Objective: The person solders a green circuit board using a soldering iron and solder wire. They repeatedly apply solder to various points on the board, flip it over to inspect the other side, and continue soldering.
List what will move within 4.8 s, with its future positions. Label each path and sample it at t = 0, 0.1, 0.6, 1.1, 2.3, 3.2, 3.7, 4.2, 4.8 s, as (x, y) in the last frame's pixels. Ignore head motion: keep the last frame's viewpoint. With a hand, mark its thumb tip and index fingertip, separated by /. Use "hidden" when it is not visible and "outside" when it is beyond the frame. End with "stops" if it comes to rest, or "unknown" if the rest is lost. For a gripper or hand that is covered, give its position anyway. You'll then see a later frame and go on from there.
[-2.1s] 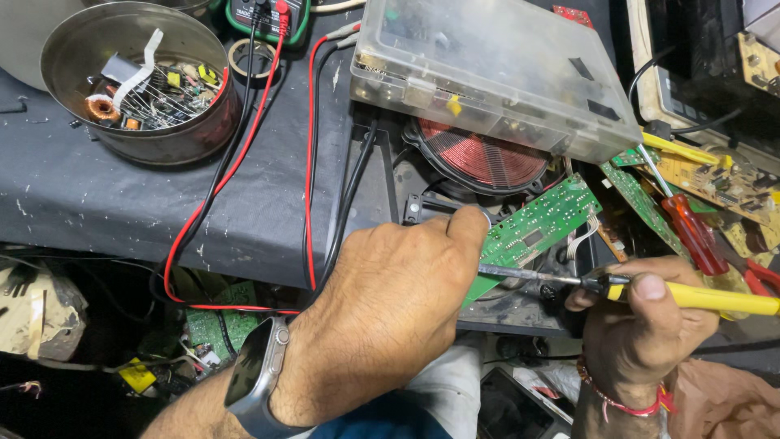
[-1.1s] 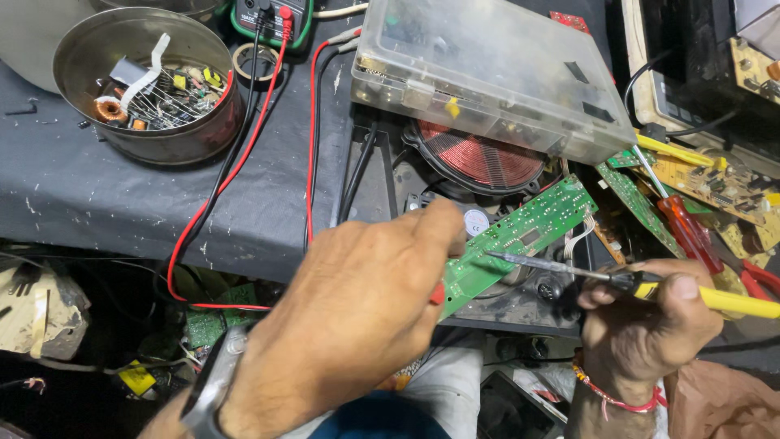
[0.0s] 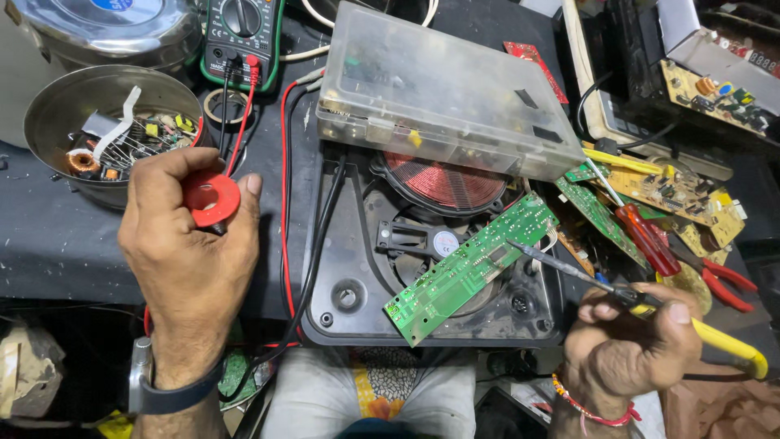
long green circuit board: (473, 267) (473, 267) (473, 267) (501, 275) (541, 349) (468, 305) (473, 325) (502, 317) (518, 306)
yellow soldering iron: (643, 305) (663, 313) (749, 361) hidden (672, 332) (665, 316) (639, 320) (669, 353) outside
red solder wire spool: (211, 200) (210, 203) (197, 223) (231, 231) stops
left hand: (254, 178)/(206, 164) (263, 183)/(205, 163) (254, 218)/(176, 186) (448, 349)/(405, 287) (456, 419)/(488, 375) (420, 411)/(433, 364) (406, 409)/(440, 381) (479, 386)/(511, 395) (530, 389)/(559, 377)
right hand: (680, 320)/(639, 313) (699, 329)/(653, 320) (711, 407)/(686, 392) (711, 391)/(693, 360) (642, 339)/(690, 328) (695, 360)/(664, 322) (691, 353)/(640, 325) (715, 391)/(676, 358) outside

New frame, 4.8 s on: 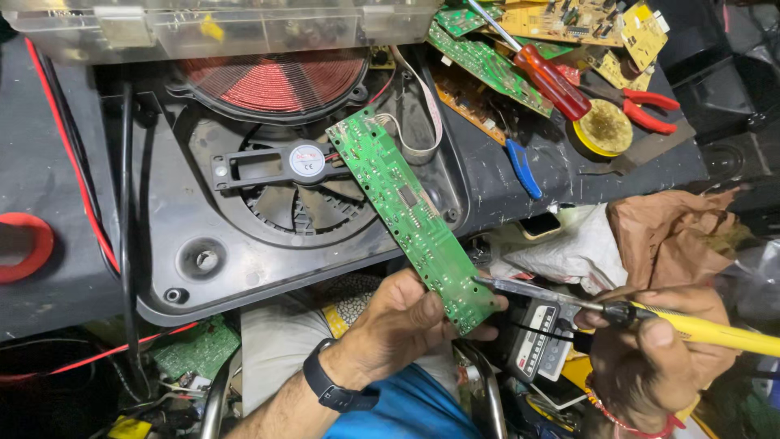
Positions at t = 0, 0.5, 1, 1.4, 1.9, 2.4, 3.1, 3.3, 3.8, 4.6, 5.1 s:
yellow soldering iron: (643, 317) (625, 312) (619, 318) (616, 316) (616, 318) (620, 327) (618, 329) (620, 328) (620, 327) (615, 320) (615, 320)
right hand: (664, 324)/(653, 318) (654, 322)/(637, 314) (646, 329)/(628, 315) (645, 331)/(626, 316) (654, 337)/(625, 321) (647, 344)/(632, 323) (650, 343)/(629, 331) (652, 342)/(632, 331) (652, 346)/(631, 333) (647, 343)/(632, 319) (645, 337)/(624, 324)

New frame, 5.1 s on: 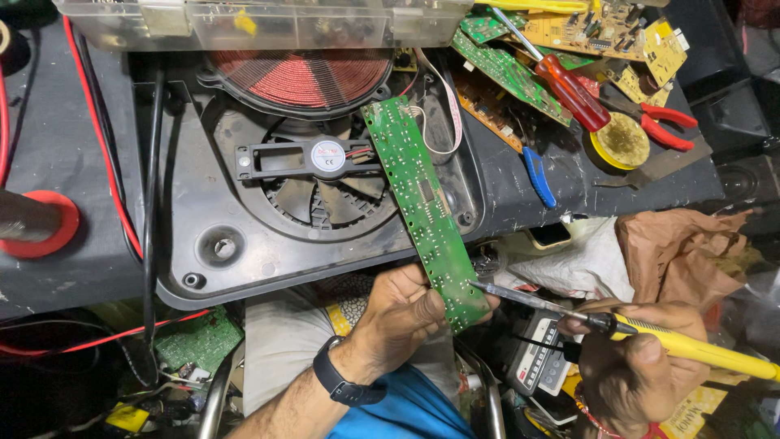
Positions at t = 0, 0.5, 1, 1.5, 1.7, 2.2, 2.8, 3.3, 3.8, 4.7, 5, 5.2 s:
long green circuit board: (424, 211) (439, 207) (436, 212) (441, 218) (456, 210) (418, 217) (435, 201) (438, 199) (439, 199) stops
yellow soldering iron: (622, 327) (658, 338) (579, 353) (556, 339) (552, 331) (757, 280) (691, 159) (626, 294) (599, 285) (595, 275) (598, 274) (604, 279)
left hand: (441, 294)/(472, 287) (439, 292)/(465, 278) (434, 295)/(464, 279) (445, 302)/(452, 288) (444, 299)/(447, 286) (407, 290)/(409, 266) (427, 282)/(431, 267) (428, 285)/(432, 260) (437, 290)/(436, 267) (441, 284)/(443, 266) stops
right hand: (651, 344)/(630, 331) (680, 364)/(663, 338) (532, 371)/(603, 346) (463, 345)/(564, 347) (454, 346)/(560, 332) (738, 293)/(770, 260) (750, 207)/(715, 214) (665, 298)/(624, 293) (629, 282)/(596, 282) (623, 269)/(594, 276) (622, 269)/(594, 276) (625, 274)/(597, 282)

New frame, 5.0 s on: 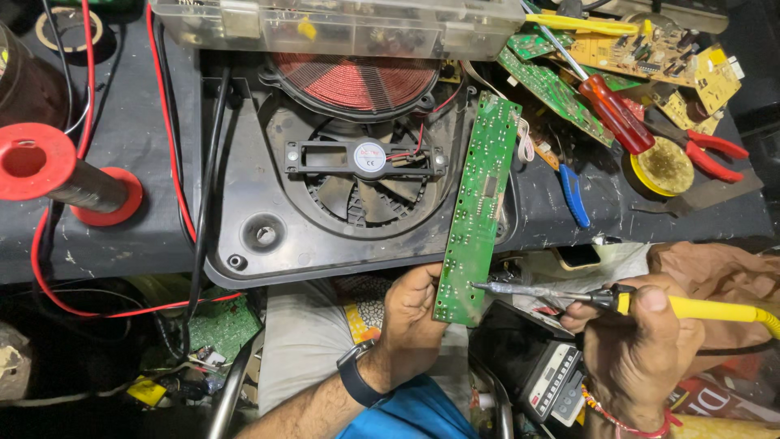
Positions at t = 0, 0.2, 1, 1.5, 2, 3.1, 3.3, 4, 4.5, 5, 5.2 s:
long green circuit board: (478, 210) (477, 212) (471, 215) (469, 219) (472, 213) (462, 227) (474, 241) (473, 248) (506, 256) (508, 204) (501, 201)
yellow soldering iron: (625, 301) (631, 307) (625, 334) (622, 344) (609, 367) (598, 311) (579, 288) (609, 294) (642, 306) (651, 199) (632, 193)
left hand: (465, 294)/(469, 276) (467, 297)/(470, 276) (456, 307)/(460, 287) (456, 306)/(457, 285) (447, 295)/(450, 277) (378, 343)/(387, 319) (446, 347)/(449, 317) (471, 367)/(464, 326) (416, 182)/(472, 185) (435, 203)/(446, 166) (436, 223)/(429, 155)
right hand: (652, 298)/(621, 303) (654, 304)/(623, 309) (645, 340)/(621, 334) (643, 347)/(615, 337) (619, 381)/(611, 345) (568, 322)/(622, 302) (496, 316)/(593, 279) (485, 327)/(630, 285) (516, 302)/(646, 301) (542, 232)/(679, 181) (535, 224)/(648, 177)

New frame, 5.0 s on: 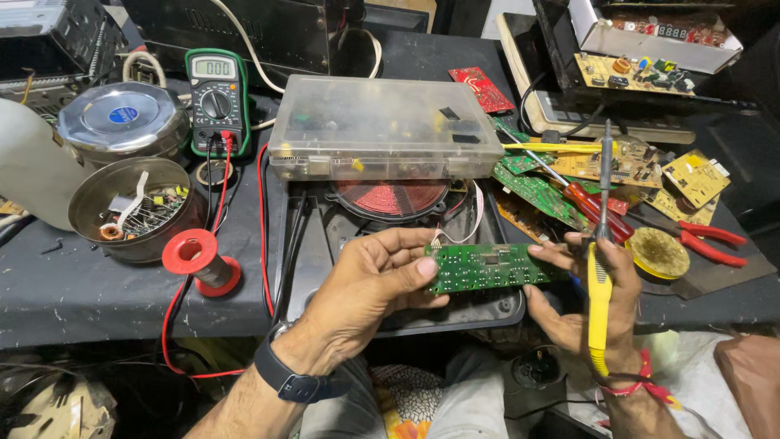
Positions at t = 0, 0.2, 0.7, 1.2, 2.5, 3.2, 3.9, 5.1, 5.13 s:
yellow soldering iron: (598, 256) (592, 255) (607, 275) (608, 305) (587, 301) (590, 303) (593, 287) (602, 289) (602, 288)
left hand: (431, 260)/(441, 239) (433, 273)/(430, 232) (443, 296)/(449, 245) (449, 300)/(460, 250) (449, 304)/(461, 252) (450, 304)/(460, 252) (438, 280)/(437, 233) (449, 278)/(460, 237) (449, 279)/(459, 237)
right hand: (530, 290)/(605, 240) (528, 286)/(593, 241) (551, 302)/(616, 265) (641, 317)/(603, 310) (608, 305)/(584, 299) (611, 306)/(583, 300) (562, 307)/(599, 269) (623, 302)/(602, 284) (624, 301)/(600, 287)

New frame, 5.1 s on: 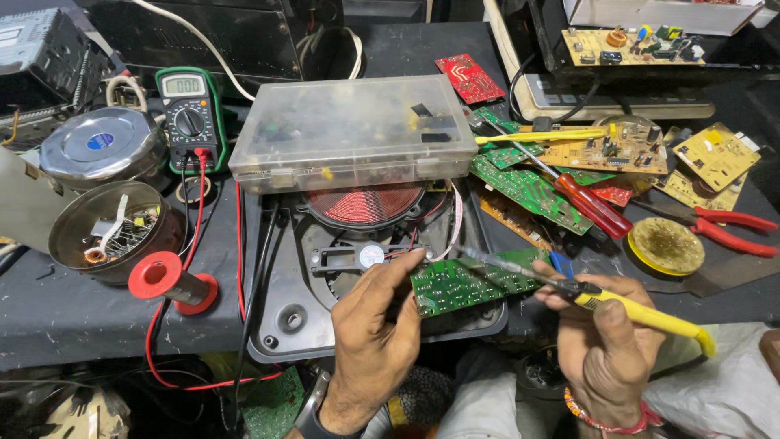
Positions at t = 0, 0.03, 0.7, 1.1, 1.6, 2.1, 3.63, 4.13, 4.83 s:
yellow soldering iron: (590, 296) (591, 296) (582, 303) (581, 306) (578, 305) (584, 307) (595, 310) (661, 297) outside
left hand: (413, 293)/(417, 250) (412, 294)/(417, 250) (409, 292)/(416, 249) (409, 291)/(418, 248) (407, 292)/(417, 247) (416, 293)/(421, 244) (384, 313)/(400, 240) outside/(198, 409) (356, 380)/(345, 336)
right hand: (612, 312)/(592, 290) (614, 310)/(591, 293) (601, 311)/(573, 298) (600, 315)/(574, 301) (598, 313)/(572, 300) (602, 313)/(576, 304) (616, 320)/(588, 305) (704, 330)/(668, 310) outside

